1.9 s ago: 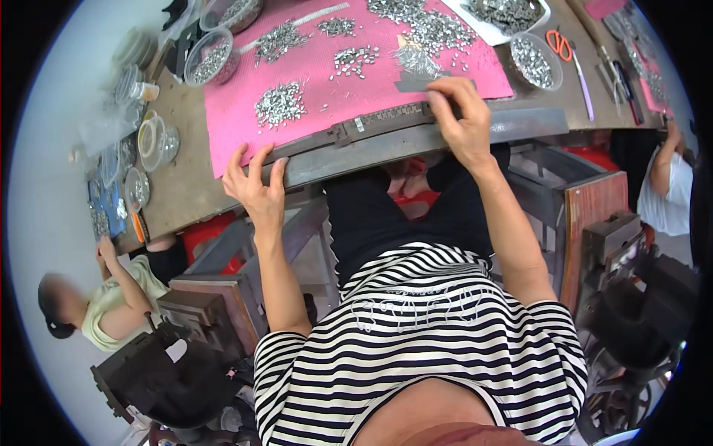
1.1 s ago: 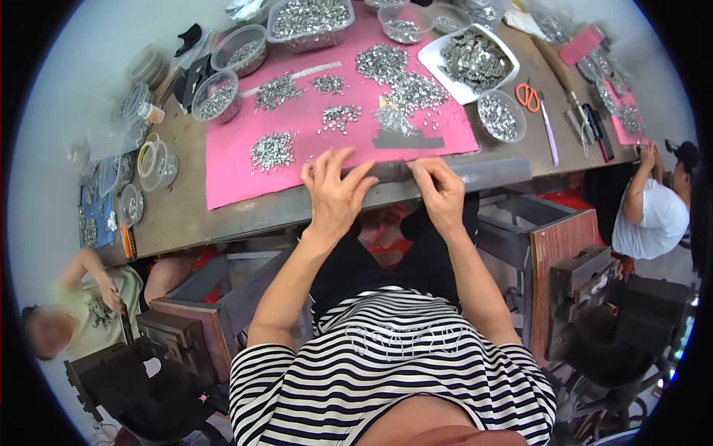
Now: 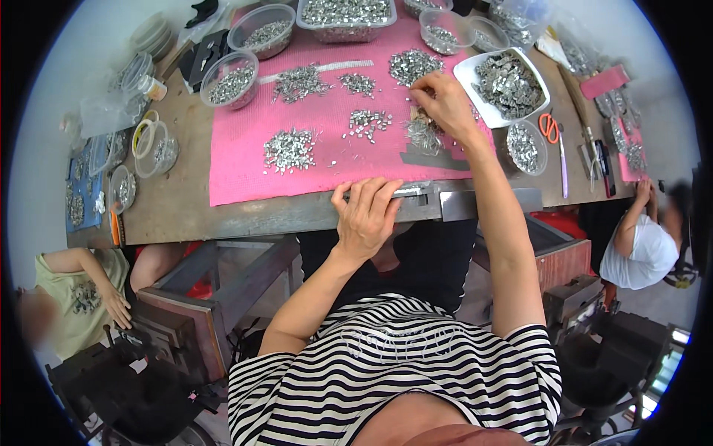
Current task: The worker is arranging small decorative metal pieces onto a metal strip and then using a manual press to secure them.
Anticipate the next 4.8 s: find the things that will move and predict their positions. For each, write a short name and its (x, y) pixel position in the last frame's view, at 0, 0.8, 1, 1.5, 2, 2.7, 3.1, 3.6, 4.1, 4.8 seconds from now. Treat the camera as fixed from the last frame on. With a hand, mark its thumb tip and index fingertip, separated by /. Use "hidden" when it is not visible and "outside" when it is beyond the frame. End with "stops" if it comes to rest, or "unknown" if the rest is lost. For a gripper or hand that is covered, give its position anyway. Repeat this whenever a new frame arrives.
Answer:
left hand: (396, 199)/(397, 178) (398, 196)/(394, 171) (398, 196)/(392, 172) (397, 196)/(393, 170) (363, 90)/(359, 86) (368, 151)/(363, 148) (370, 154)/(372, 150) (364, 155)/(363, 150) (366, 155)/(360, 152) (365, 152)/(362, 145)
right hand: (412, 94)/(413, 90) (426, 183)/(426, 179) (426, 184)/(427, 179) (424, 192)/(422, 183) (377, 90)/(380, 83) (378, 92)/(382, 91) (385, 94)/(388, 92) (377, 93)/(381, 89) (391, 107)/(396, 107) (420, 180)/(422, 177)

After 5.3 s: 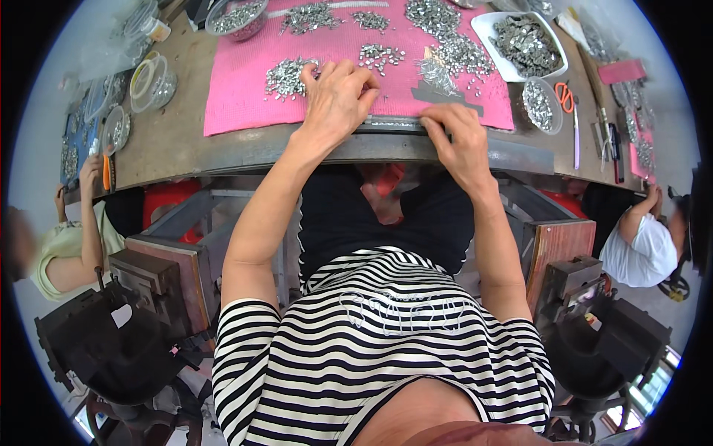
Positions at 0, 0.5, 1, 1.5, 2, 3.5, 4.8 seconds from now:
long dark metal jig: (392, 124) (392, 124) (402, 124) (405, 125) (412, 126) (427, 124) (413, 123)
left hand: (374, 93)/(371, 88) (375, 91)/(373, 84) (397, 116)/(396, 111) (407, 123)/(406, 117) (408, 124)/(406, 117) (397, 127)/(392, 104) (419, 79)/(422, 72)
right hand: (424, 119)/(425, 113) (404, 90)/(407, 83) (424, 125)/(424, 118) (440, 123)/(435, 113) (440, 124)/(435, 114) (409, 128)/(415, 112) (465, 113)/(463, 104)

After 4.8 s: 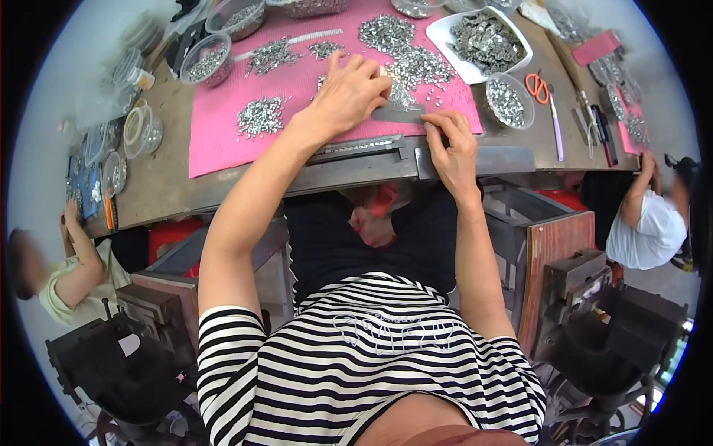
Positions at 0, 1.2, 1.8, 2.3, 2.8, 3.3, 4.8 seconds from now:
long dark metal jig: (355, 148) (355, 148) (355, 148) (355, 148) (372, 145) (366, 147) (355, 146)
left hand: (380, 99)/(381, 92) (367, 95)/(378, 87) (349, 121)/(344, 115) (365, 135)/(364, 131) (367, 143)/(365, 138) (370, 150)/(372, 133) (366, 153)/(358, 137)
right hand: (429, 125)/(426, 117) outside (395, 97)/(392, 91) (386, 100)/(388, 95) (394, 135)/(399, 131) stops

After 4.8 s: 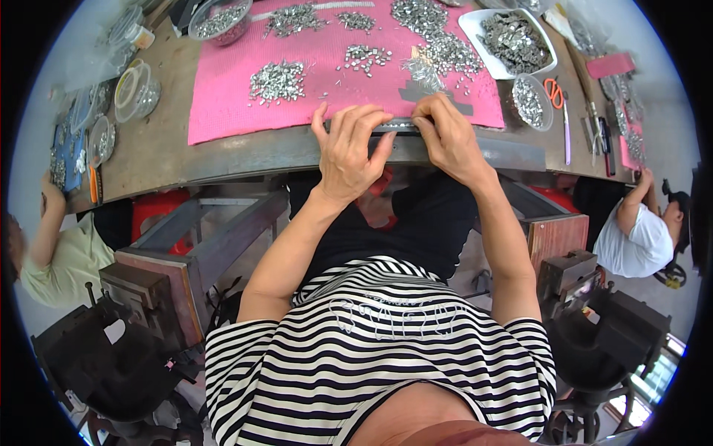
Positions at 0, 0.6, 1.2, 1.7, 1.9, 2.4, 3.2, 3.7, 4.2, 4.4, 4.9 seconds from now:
long dark metal jig: (390, 125) (385, 127) (381, 128) (364, 128) (364, 128) (364, 128) (364, 128) (364, 128) (356, 128) (357, 128) (363, 128)
left hand: (388, 133)/(385, 115) (391, 136)/(385, 115) (394, 136)/(387, 117) (299, 46)/(292, 27) (299, 38)/(294, 21) (301, 27)/(301, 23) (343, 87)/(348, 77) (353, 90)/(349, 84) (354, 87)/(354, 83) (351, 90)/(350, 85) (348, 92)/(346, 86)
right hand: (417, 118)/(422, 115) (416, 125)/(421, 119) (425, 113)/(421, 101) (345, 24)/(341, 18) (333, 27)/(335, 23) (333, 14)/(329, 11) (396, 103)/(394, 96) (384, 116)/(382, 109) stops

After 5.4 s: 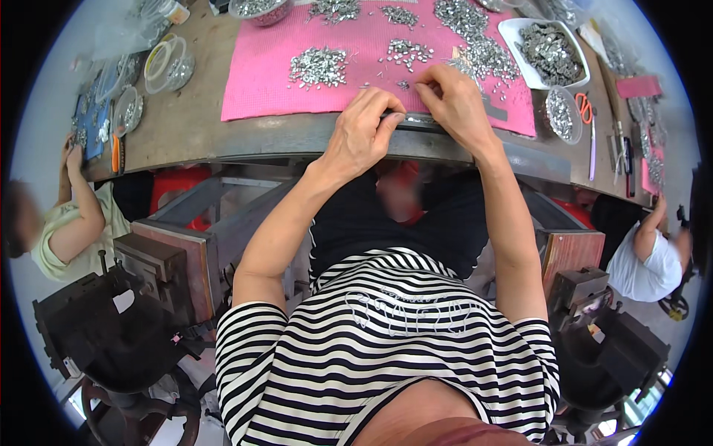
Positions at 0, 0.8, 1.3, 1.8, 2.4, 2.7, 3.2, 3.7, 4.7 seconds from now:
left hand: (397, 116)/(396, 109) (391, 100)/(392, 91) (386, 91)/(383, 84) (391, 87)/(390, 79) (395, 83)/(391, 78) (391, 80)/(386, 76) (372, 94)/(371, 89) (404, 108)/(404, 103) (388, 77)/(387, 72)
right hand: (419, 86)/(423, 80) (426, 122)/(425, 112) (457, 86)/(455, 78) (415, 84)/(420, 79) (430, 116)/(431, 110) (428, 120)/(428, 112) (406, 84)/(409, 81) (425, 89)/(429, 84) (446, 124)/(443, 112)

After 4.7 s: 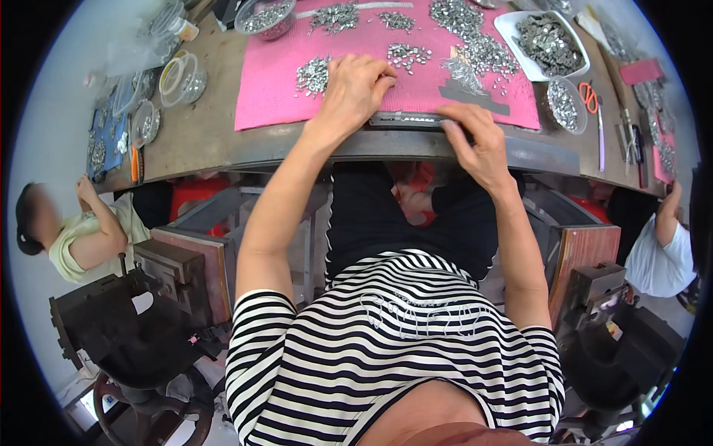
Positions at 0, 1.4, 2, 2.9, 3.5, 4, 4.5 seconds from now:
long dark metal jig: (408, 120) (452, 129) (430, 127) (613, 310) (607, 299) (613, 311) (610, 311)
black press handwheel: (606, 413) (606, 413) (606, 413) (606, 413) (606, 413) (623, 425) (613, 426)
left hand: (391, 80)/(390, 76) (428, 117)/(427, 110) (389, 125)/(380, 89) (600, 255)/(615, 249) (607, 277)/(615, 272) (568, 315)/(604, 286) (571, 320)/(607, 294)
right hand: (449, 122)/(446, 110) (467, 105)/(462, 98) (458, 140)/(462, 101) (571, 319)/(583, 324) (577, 356)/(588, 363) outside unknown

